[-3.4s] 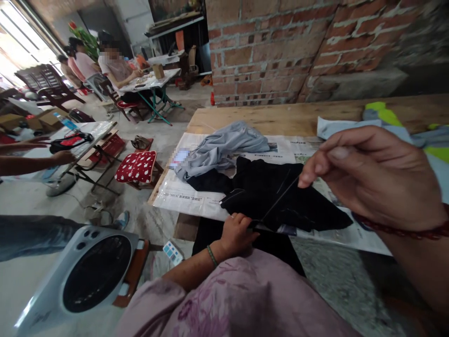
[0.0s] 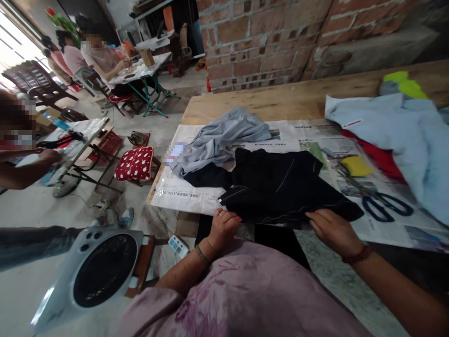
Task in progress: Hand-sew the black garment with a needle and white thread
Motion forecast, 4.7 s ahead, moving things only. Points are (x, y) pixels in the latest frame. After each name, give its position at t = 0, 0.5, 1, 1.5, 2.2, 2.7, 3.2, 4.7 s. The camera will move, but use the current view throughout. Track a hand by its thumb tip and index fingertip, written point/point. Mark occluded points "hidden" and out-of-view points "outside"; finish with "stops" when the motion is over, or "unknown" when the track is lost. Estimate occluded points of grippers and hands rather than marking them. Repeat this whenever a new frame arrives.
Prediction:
sewing needle with white thread: (306, 214) (290, 213) (258, 220) (257, 221) (258, 221) (258, 216) (250, 233) (245, 226)
right hand: (311, 218)/(304, 216) (289, 226)/(289, 213) (261, 221)/(260, 221) (260, 221)/(259, 223) (260, 221)/(259, 223) (264, 221)/(259, 216) (251, 234)/(249, 239) (247, 227)/(244, 232)

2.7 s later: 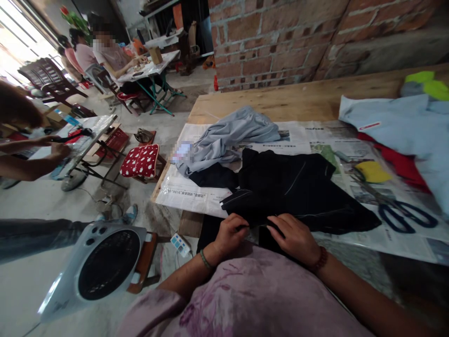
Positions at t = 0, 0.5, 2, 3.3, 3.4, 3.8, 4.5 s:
sewing needle with white thread: (267, 220) (257, 237) (252, 230) (256, 226) (256, 226) (255, 227) (267, 227)
left hand: (247, 228)/(250, 227) (248, 224)/(248, 223) (248, 225)/(247, 223) (255, 227)/(253, 227) (256, 228)/(254, 229) (252, 221)/(251, 221) (254, 222)/(259, 224)
right hand: (273, 226)/(268, 220) (259, 239)/(256, 243) (254, 231)/(251, 235) (258, 230)/(255, 233) (259, 230)/(255, 233) (256, 230)/(255, 238) (269, 229)/(265, 229)

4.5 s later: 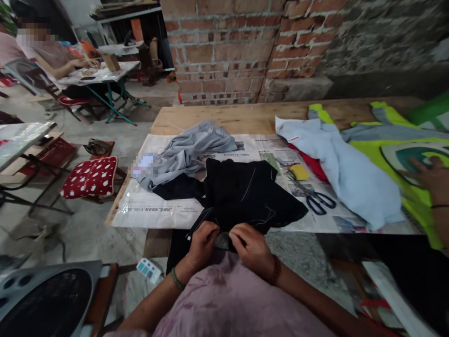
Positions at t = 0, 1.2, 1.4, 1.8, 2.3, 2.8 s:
sewing needle with white thread: (229, 233) (219, 225) (219, 225) (220, 227) (221, 226) (221, 221)
left hand: (218, 230)/(222, 231) (218, 230)/(217, 231) (217, 230)/(217, 231) (218, 232)/(219, 228) (220, 233)/(216, 220) (218, 239)/(214, 223)
right hand: (230, 235)/(227, 235) (219, 220)/(223, 222) (219, 219)/(222, 221) (218, 220)/(222, 219) (219, 221)/(222, 219) (223, 212)/(225, 211)

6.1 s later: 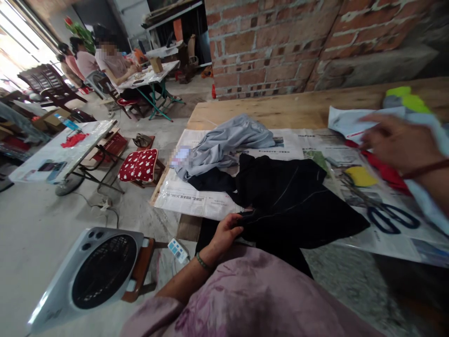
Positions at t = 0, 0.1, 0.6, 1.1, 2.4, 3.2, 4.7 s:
sewing needle with white thread: hidden (296, 174) (261, 203) (291, 217) (249, 225) (250, 224) (246, 229)
left hand: (244, 230)/(243, 218) (243, 230)/(242, 218) (237, 227)/(235, 215) (233, 221)/(231, 211) (240, 235)/(237, 229) (237, 236)/(236, 233) (243, 237)/(241, 232)

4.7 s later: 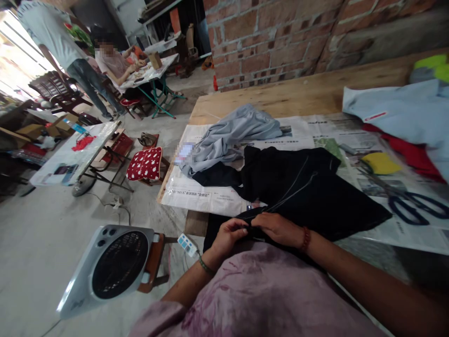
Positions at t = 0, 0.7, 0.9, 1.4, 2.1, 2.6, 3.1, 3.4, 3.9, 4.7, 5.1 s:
sewing needle with white thread: (252, 224) (253, 225) (256, 228) (257, 228) (257, 228) (260, 224) (264, 227) (263, 227) (261, 226) stops
right hand: (259, 225)/(253, 230) (259, 225)/(254, 228) (258, 225)/(255, 222) (258, 219)/(259, 225) (258, 219)/(263, 226) (263, 216)/(266, 224) (268, 220)/(270, 228) (267, 219)/(268, 227) (266, 219)/(268, 229) (260, 224)/(263, 229) (258, 225)/(262, 232)

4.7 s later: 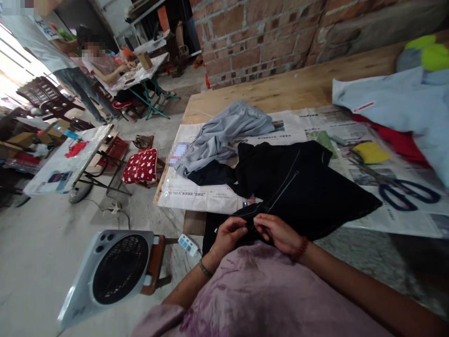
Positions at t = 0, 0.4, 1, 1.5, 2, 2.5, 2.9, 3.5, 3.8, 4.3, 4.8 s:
sewing needle with white thread: (253, 223) (252, 223) (253, 222) (254, 223) (254, 223) (251, 223) (252, 224) (252, 224) (252, 224) (249, 233) (247, 229)

